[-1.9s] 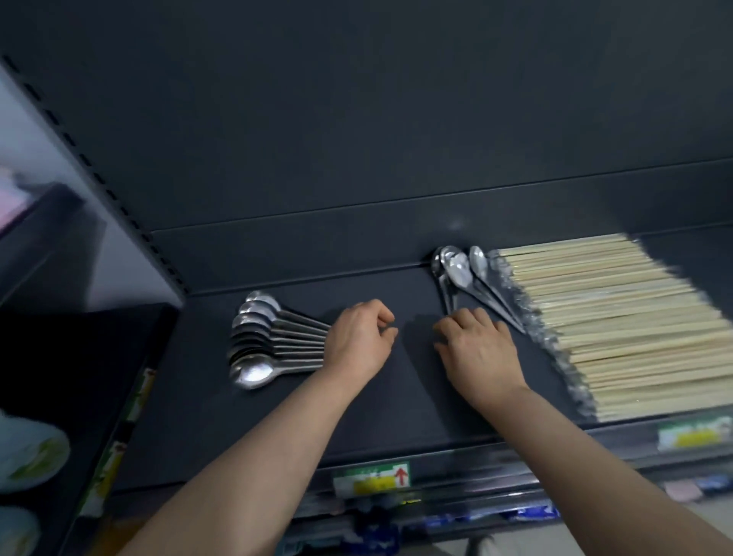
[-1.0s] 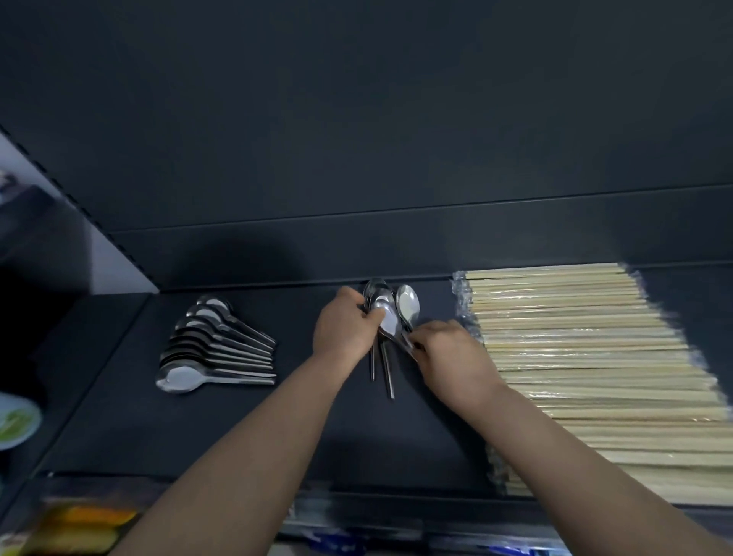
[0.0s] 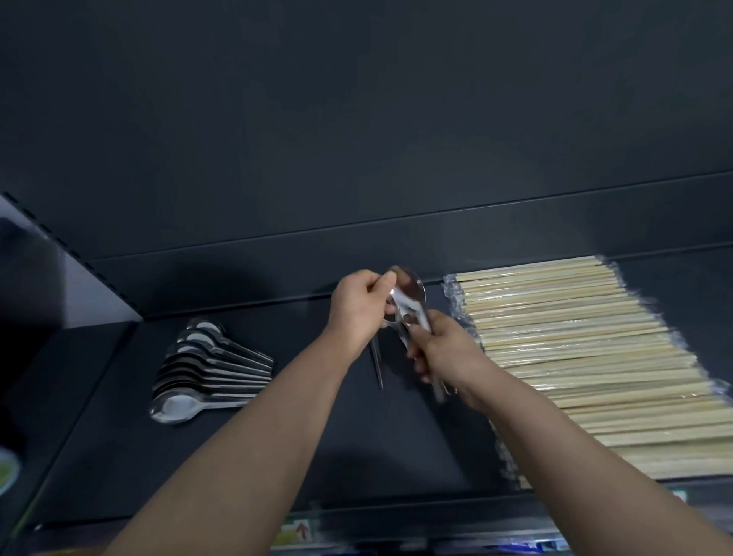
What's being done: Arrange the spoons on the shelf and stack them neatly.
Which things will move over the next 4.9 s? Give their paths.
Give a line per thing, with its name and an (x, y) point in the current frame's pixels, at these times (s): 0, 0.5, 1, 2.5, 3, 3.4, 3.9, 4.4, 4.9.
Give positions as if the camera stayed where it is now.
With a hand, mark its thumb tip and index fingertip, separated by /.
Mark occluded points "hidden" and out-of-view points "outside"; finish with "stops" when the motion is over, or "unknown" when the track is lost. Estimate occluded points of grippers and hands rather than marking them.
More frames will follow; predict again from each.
small bunch of metal spoons: (416, 319) (482, 317) (430, 316) (441, 312) (381, 329) (240, 374) (172, 415) hidden hidden
metal spoon: (393, 326) (419, 335) (406, 310) hidden hidden hidden hidden hidden hidden
metal spoon: (376, 350) (376, 350) hidden (374, 331) (370, 323) hidden hidden hidden hidden
left hand: (385, 273)/(388, 291) (397, 294)/(396, 297) (400, 286)/(398, 289) (365, 302)/(361, 306) (371, 317)/(348, 309) (236, 366)/(229, 366) (177, 408)/(144, 398) (187, 399)/(148, 342) (215, 401)/(194, 330)
right hand: (411, 322)/(405, 329) (481, 327)/(474, 332) (420, 316)/(419, 331) (440, 317)/(435, 325) (384, 328)/(379, 344) (267, 379)/(256, 377) (213, 417)/(211, 409) (185, 407)/(226, 332) (206, 388)/(225, 336)

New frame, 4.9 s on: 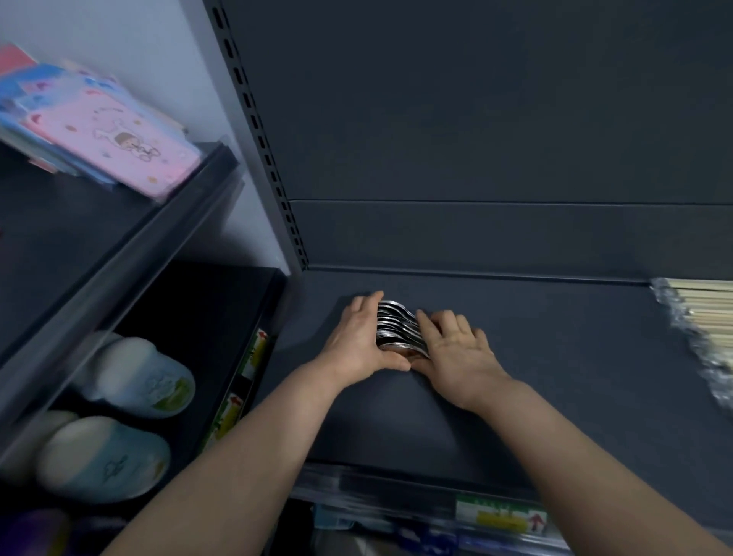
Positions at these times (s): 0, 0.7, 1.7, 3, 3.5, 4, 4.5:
large stack of metal spoons: (401, 329) (445, 345) (476, 364) (491, 365) (481, 334) (481, 339) (482, 343)
left hand: (411, 365)/(382, 288) (448, 357)/(436, 331) (468, 371)/(460, 341) (492, 384)/(466, 321) (474, 348)/(459, 295) (484, 361)/(456, 301) (483, 374)/(454, 311)
right hand: (405, 350)/(418, 300) (467, 361)/(461, 314) (506, 380)/(499, 341) (525, 402)/(511, 343) (504, 351)/(502, 309) (507, 375)/(500, 321) (513, 385)/(502, 327)

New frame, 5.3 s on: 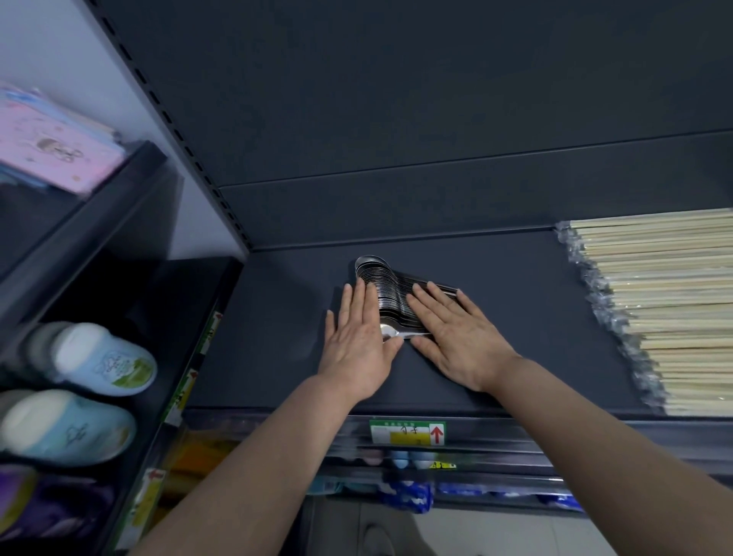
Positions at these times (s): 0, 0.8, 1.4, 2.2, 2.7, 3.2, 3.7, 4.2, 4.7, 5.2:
large stack of metal spoons: (395, 299) (397, 307) (398, 314) (400, 325) (401, 332) (404, 337) (407, 336) (399, 336) stops
left hand: (398, 329)/(367, 278) (400, 344)/(368, 290) (412, 358)/(368, 302) (412, 383)/(362, 322) (418, 397)/(362, 332) (420, 401)/(364, 338) (367, 339)/(342, 301) (393, 306)/(367, 265) (397, 316)/(363, 270) (396, 329)/(362, 280)
right hand: (416, 334)/(409, 287) (416, 350)/(410, 299) (415, 357)/(409, 309) (417, 376)/(406, 329) (419, 393)/(409, 337) (428, 414)/(411, 347) (438, 349)/(423, 313) (404, 316)/(402, 279) (403, 321)/(402, 284) (405, 331)/(404, 292)

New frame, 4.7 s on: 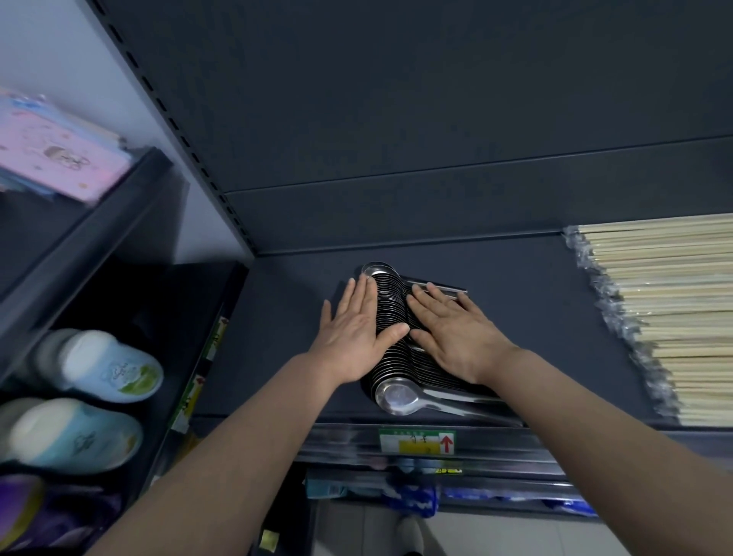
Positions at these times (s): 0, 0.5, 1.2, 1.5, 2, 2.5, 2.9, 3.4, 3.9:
large stack of metal spoons: (408, 343) (406, 343) (405, 344) (407, 344) (407, 346) (406, 347) (405, 347) (405, 347) (421, 351)
left hand: (404, 323)/(370, 277) (404, 337)/(369, 287) (354, 269)/(351, 250) (372, 260)/(384, 256) (374, 264)/(391, 266) (379, 267)/(387, 265) (379, 265)/(386, 265) (377, 269)/(378, 256) (396, 310)/(400, 294)
right hand: (411, 329)/(409, 290) (413, 339)/(412, 299) (418, 315)/(417, 283) (414, 299)/(417, 270) (410, 298)/(418, 274) (411, 303)/(416, 276) (411, 307)/(416, 275) (413, 304)/(418, 275) (460, 342)/(453, 316)

